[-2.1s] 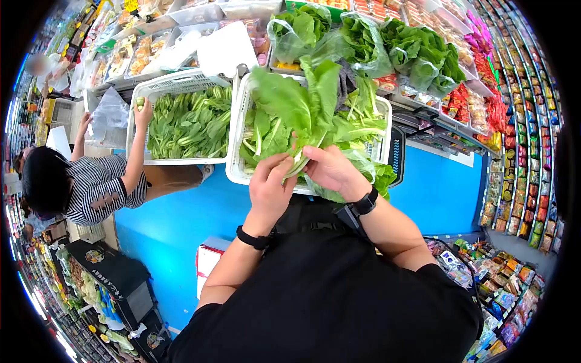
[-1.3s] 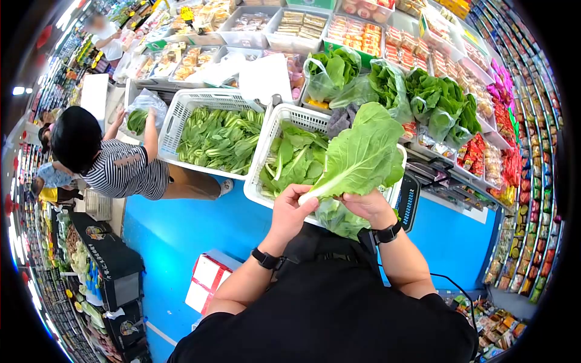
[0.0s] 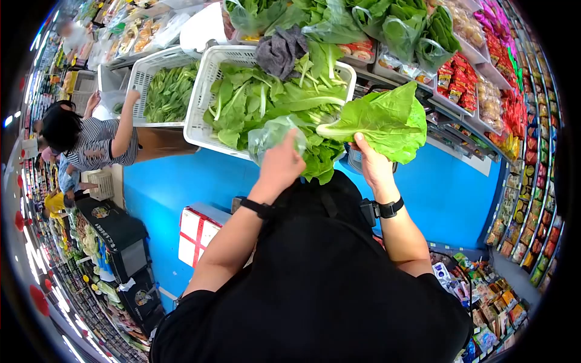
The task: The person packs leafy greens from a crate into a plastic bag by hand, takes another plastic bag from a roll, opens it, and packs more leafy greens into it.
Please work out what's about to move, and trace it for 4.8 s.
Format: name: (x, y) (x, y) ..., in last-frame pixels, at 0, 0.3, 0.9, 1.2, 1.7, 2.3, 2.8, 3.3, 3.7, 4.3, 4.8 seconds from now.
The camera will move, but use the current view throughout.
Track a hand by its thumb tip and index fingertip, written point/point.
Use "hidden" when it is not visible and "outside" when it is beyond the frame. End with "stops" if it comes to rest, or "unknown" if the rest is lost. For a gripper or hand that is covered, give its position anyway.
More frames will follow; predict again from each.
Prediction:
clear plastic produce bag: (281, 141) (282, 139) (281, 138) (275, 136) (274, 135) (279, 136) (287, 140) (286, 139) (291, 135) (290, 130) (299, 142)
leafy bok choy head: (379, 123) (361, 126) (324, 158) (299, 166) (290, 163) (283, 149) (277, 143) (274, 141) (272, 135) (265, 130) hidden
left hand: (297, 156)/(290, 130) (258, 147)/(251, 143) (267, 138)/(272, 141) (261, 140)/(271, 143) (263, 148)/(273, 151) (253, 141)/(256, 138) (235, 131)/(238, 130) (234, 130)/(237, 130) (236, 123)/(237, 125) (242, 115)/(240, 119) (273, 170)/(276, 162)
right hand: (359, 133)/(360, 125) (338, 140)/(340, 130) (319, 148)/(316, 134) (303, 150)/(288, 138) (296, 137)/(285, 133) (297, 133)/(286, 121) (322, 150)/(325, 155) (325, 143)/(327, 147) (338, 116)/(338, 112) (336, 122)/(337, 104) (335, 159)/(337, 146)

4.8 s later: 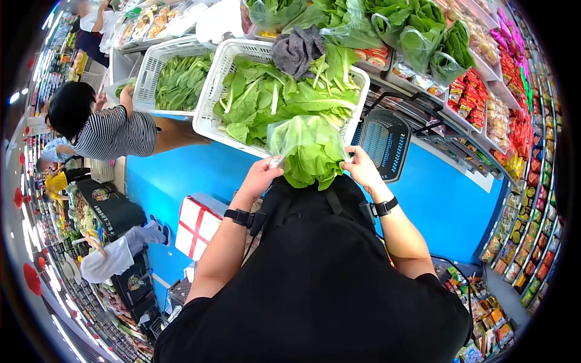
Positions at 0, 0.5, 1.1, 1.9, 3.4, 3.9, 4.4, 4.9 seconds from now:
clear plastic produce bag: (307, 142) (309, 143) (312, 146) (314, 148) (293, 130) (289, 127) (295, 129) (298, 130)
left hand: (281, 168)/(284, 160) (294, 168)/(293, 163) (288, 130)/(284, 133) (297, 127)/(298, 123) (275, 137)/(274, 140) (279, 132)/(277, 133) (291, 135)/(287, 136) (274, 125)/(273, 126)
right hand: (342, 163)/(345, 150) (342, 164)/(346, 152) (350, 165)/(354, 155) (350, 165)/(353, 158) (271, 152)/(268, 146) (275, 154)/(274, 145) (277, 122)/(283, 135) (281, 139)/(284, 140)

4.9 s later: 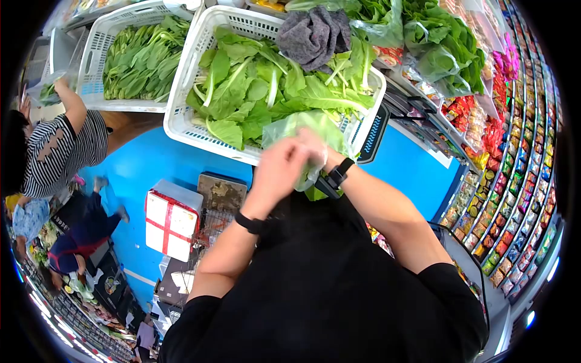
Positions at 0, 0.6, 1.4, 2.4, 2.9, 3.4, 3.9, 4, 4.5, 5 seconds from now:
clear plastic produce bag: (309, 138) (310, 150) stops
left hand: (302, 149)/(297, 147) (286, 134)/(279, 123) (290, 156)/(279, 151) (284, 175)/(282, 166) (280, 171)/(278, 163) (272, 170)/(269, 164) (284, 163)/(277, 159) (278, 163)/(273, 160) (255, 137)/(248, 133) (224, 99)/(216, 99)
right hand: (286, 145)/(286, 144) (300, 148)/(303, 130) (357, 174)/(360, 169) (365, 168)/(363, 168) (361, 170)/(354, 158) (347, 177)/(344, 178) (372, 158)/(370, 157) (372, 154)/(370, 151) (365, 136)/(368, 135) (360, 133)/(363, 138)

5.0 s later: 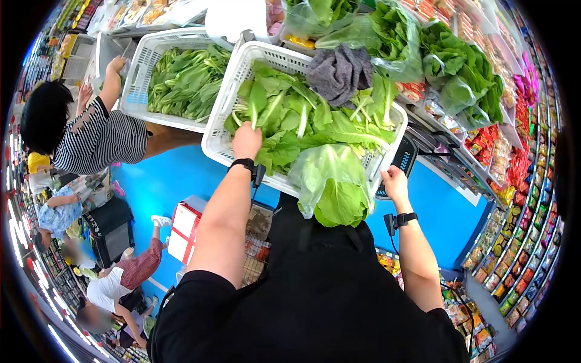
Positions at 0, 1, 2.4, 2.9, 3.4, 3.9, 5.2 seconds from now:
leafy bok choy head: hidden (271, 79) (332, 136) (388, 166) (388, 184) (401, 195) (363, 185)
left hand: (258, 127)/(251, 127) (273, 89)/(264, 86) (306, 167)/(296, 153) (351, 224)/(343, 207) (347, 222)/(346, 223) (349, 221)/(347, 205) (317, 193)/(320, 190)
right hand: (381, 167)/(385, 172) (382, 167)/(386, 172) (336, 166)/(322, 165) (368, 215)/(364, 191) (387, 213)/(380, 188) (425, 205)/(391, 179) (350, 194)/(354, 179)

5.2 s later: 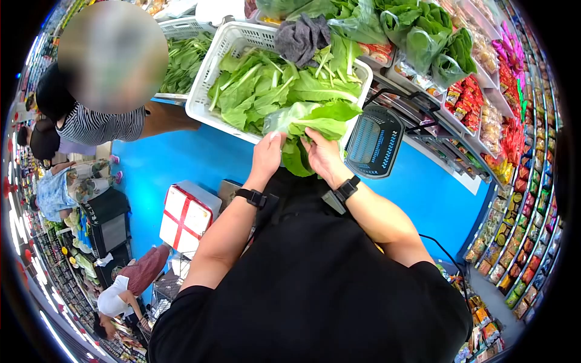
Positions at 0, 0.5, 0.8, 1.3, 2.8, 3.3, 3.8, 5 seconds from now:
clear plastic produce bag: (290, 124) (299, 125) (300, 123) (301, 124) (303, 132) (298, 132) stops
leafy bok choy head: (322, 121) (302, 136) (296, 137) (291, 136) hidden hidden hidden hidden
left hand: (278, 132)/(283, 132) (279, 126)/(279, 130) (276, 125)/(279, 128) (273, 124)/(274, 127) (278, 113)/(276, 116) (262, 109)/(261, 111) (241, 77)/(238, 68) (265, 81)/(260, 74)
right hand: (308, 128)/(313, 117) (305, 145)/(320, 115) (303, 143)/(303, 125) (291, 151)/(291, 147) (316, 129)/(315, 117) (313, 121)/(313, 110) (316, 118)/(319, 111) (316, 114)/(319, 108)

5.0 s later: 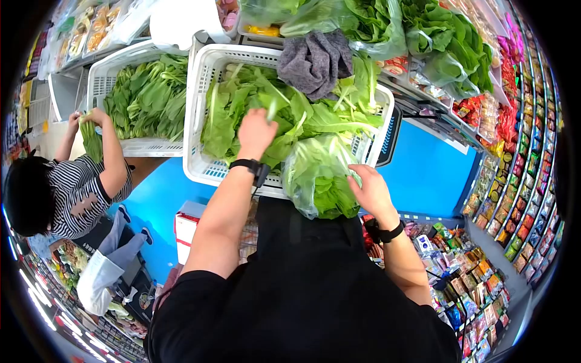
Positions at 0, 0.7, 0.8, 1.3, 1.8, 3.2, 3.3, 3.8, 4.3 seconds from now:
loose green leaf with stalk: (270, 104) (266, 111) (242, 108) (223, 122) (223, 122) hidden hidden hidden hidden
leafy bok choy head: hidden hidden hidden (276, 125) (276, 125) (260, 130) (259, 132) (252, 130) (240, 110)
left hand: (273, 121)/(263, 111) (269, 124)/(264, 116) (246, 114)/(238, 108) (273, 147)/(266, 146) (274, 155)/(261, 150) (247, 147)/(236, 143) (246, 154)/(227, 144) (202, 152)/(209, 151) (190, 166)/(213, 163)
right hand: (351, 176)/(351, 165) (358, 180)/(358, 167) (361, 181)/(360, 168) (358, 183)/(356, 170) (354, 184)/(353, 172) (352, 189)/(350, 175) (353, 190)/(352, 176) unknown

